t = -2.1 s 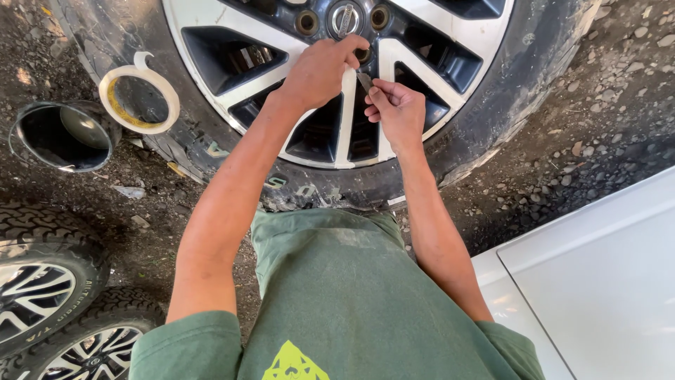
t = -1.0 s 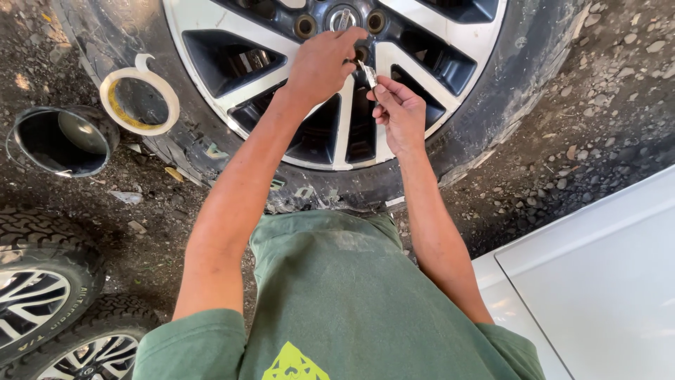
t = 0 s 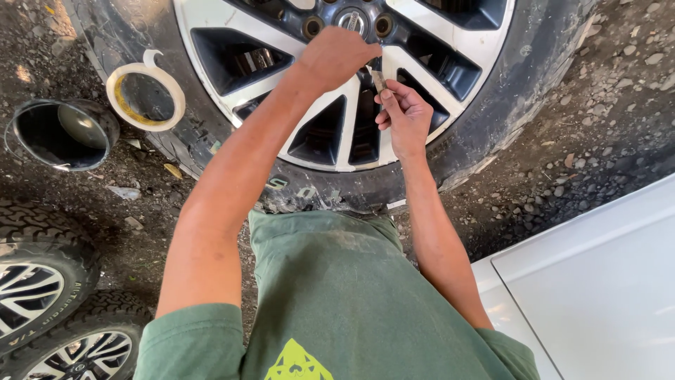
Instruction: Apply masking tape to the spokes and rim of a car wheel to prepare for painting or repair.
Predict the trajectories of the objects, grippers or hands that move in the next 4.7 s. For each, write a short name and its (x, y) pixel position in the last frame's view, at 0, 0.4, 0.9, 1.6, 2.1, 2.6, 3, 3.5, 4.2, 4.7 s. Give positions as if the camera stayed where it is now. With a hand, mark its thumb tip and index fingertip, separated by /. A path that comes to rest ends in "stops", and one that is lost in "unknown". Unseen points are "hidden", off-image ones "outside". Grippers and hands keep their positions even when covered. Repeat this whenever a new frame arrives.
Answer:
small metal cutter blade: (378, 81) (379, 82) (380, 81) (375, 83) (369, 86) (361, 86) stops
left hand: (353, 56)/(373, 48) (360, 59)/(373, 50) (357, 52)/(372, 41) (362, 56)/(355, 48) (361, 73)/(340, 54) (327, 59)/(328, 57) (327, 66)/(325, 55) (329, 64)/(327, 59) (329, 69)/(323, 67) (329, 69)/(323, 67)
right hand: (385, 91)/(385, 83) (387, 92)/(386, 84) (388, 90)/(388, 83) (382, 92)/(383, 84) (368, 100)/(375, 92) (363, 100)/(368, 93) stops

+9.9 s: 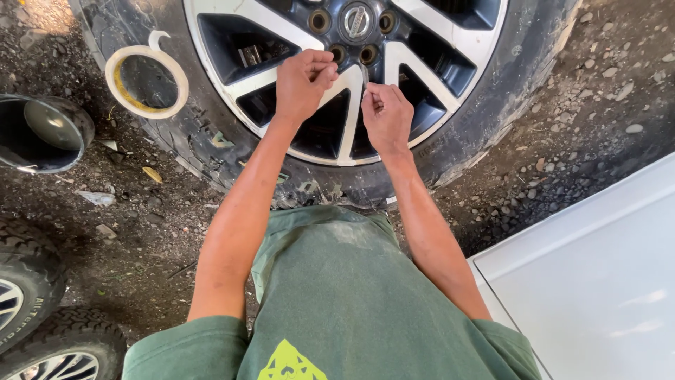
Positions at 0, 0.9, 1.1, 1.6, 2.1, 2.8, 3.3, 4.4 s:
small metal cutter blade: (366, 78) (400, 140) (407, 151) (381, 150) (331, 147) (281, 161) (262, 141) (268, 137)
left hand: (332, 66)/(331, 55) (215, 135)/(230, 108) (307, 170)/(274, 138) (280, 187)/(281, 177) (116, 122)/(94, 111) (57, 89)/(54, 69) (32, 106)/(38, 90) (180, 36)/(182, 37)
right hand: (366, 91)/(368, 86) (400, 155)/(406, 143) (407, 167)/(413, 156) (382, 166)/(382, 158) (340, 158)/(342, 153) (271, 172)/(276, 167) (267, 155)/(269, 151) (136, 84)/(159, 86)

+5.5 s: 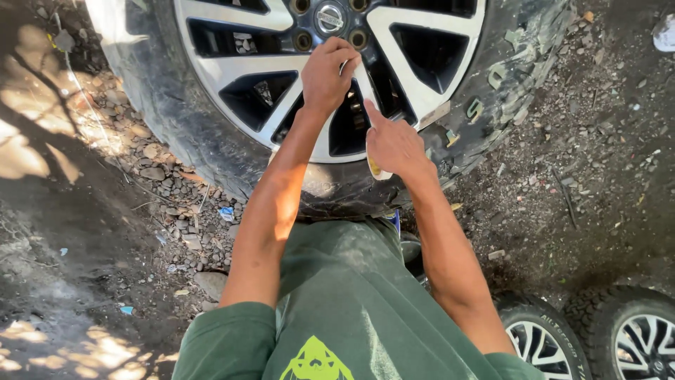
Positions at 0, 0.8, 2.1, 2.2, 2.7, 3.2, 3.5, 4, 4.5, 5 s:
roll of masking tape: (378, 158) (379, 154) (381, 158) (381, 157) (383, 156) (384, 156) (385, 156) (386, 156) (382, 150) (399, 185)
left hand: (358, 60)/(357, 57) (359, 56)/(358, 54) (357, 53)/(356, 51) (357, 54)/(356, 53) (357, 53)/(356, 53) (358, 52)/(356, 52) (357, 52)/(356, 51) (360, 51)/(355, 33) (351, 109)/(361, 74) (348, 112)/(370, 85)
right hand: (375, 131)/(372, 99) (376, 127)/(373, 92) (375, 130)/(372, 95) (374, 131)/(371, 96) (376, 130)/(374, 94) (376, 129)/(374, 93) (378, 130)/(374, 94) (377, 130)/(373, 93) (381, 149)/(389, 114) (386, 162)/(383, 142)

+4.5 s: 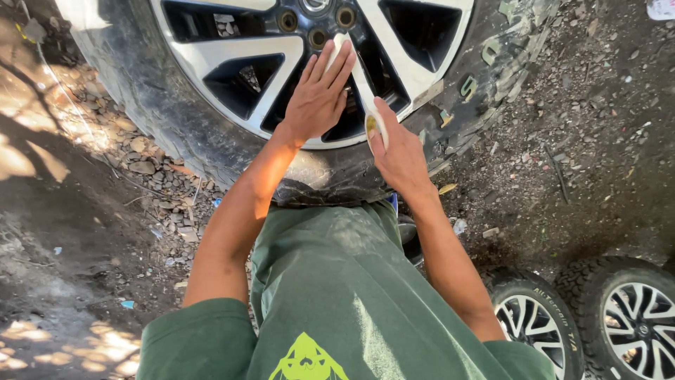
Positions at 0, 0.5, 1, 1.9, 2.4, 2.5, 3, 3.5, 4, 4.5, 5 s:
roll of masking tape: (377, 132) (395, 167) (396, 178) (398, 169) (402, 176) (402, 175) (400, 169) (399, 170) (397, 173) (396, 168) (400, 166)
left hand: (342, 91)/(352, 53) (340, 94)/(362, 64) (336, 95)/(361, 62) (332, 101)/(370, 74) (326, 102)/(372, 78) (326, 102)/(372, 80) (326, 107)/(372, 86) (327, 116)/(374, 107) (335, 129)/(380, 120) (335, 134)/(380, 124) (342, 138)/(383, 127)
right hand: (375, 132)/(382, 94) (381, 144)/(377, 123) (384, 151)/(380, 122) (388, 149)/(375, 122) (387, 152)/(376, 123) (385, 152)/(375, 122) (387, 148)/(371, 120) (386, 148)/(372, 121) (386, 153)/(372, 135) (368, 142)/(383, 150) (383, 138)/(402, 135)

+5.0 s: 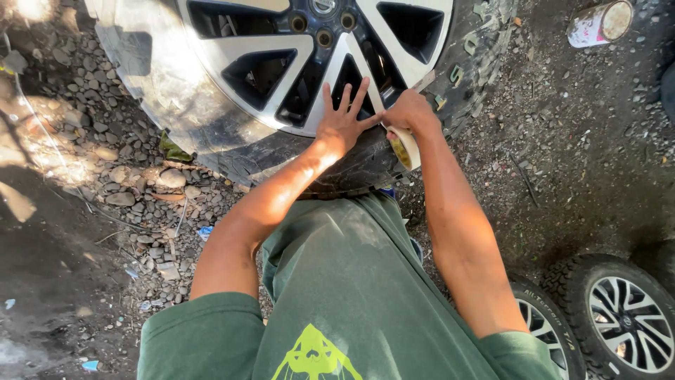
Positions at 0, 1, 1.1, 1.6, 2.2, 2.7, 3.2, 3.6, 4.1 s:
roll of masking tape: (403, 147) (427, 119) (424, 121) (363, 117) (349, 65) (344, 59) (336, 54) stops
left hand: (348, 124)/(385, 112) (375, 73)/(363, 36) (369, 55)/(355, 21) (353, 117)/(344, 103) (313, 118)/(307, 115) (308, 126)/(290, 125) (301, 128)/(288, 127) stops
right hand: (385, 121)/(401, 119) (413, 106)/(422, 88) (416, 107)/(423, 88) (362, 126)/(345, 101) (334, 92)/(344, 79) (323, 105)/(340, 83) (313, 103)/(330, 79) (310, 101)/(326, 81) (311, 99)/(323, 83)

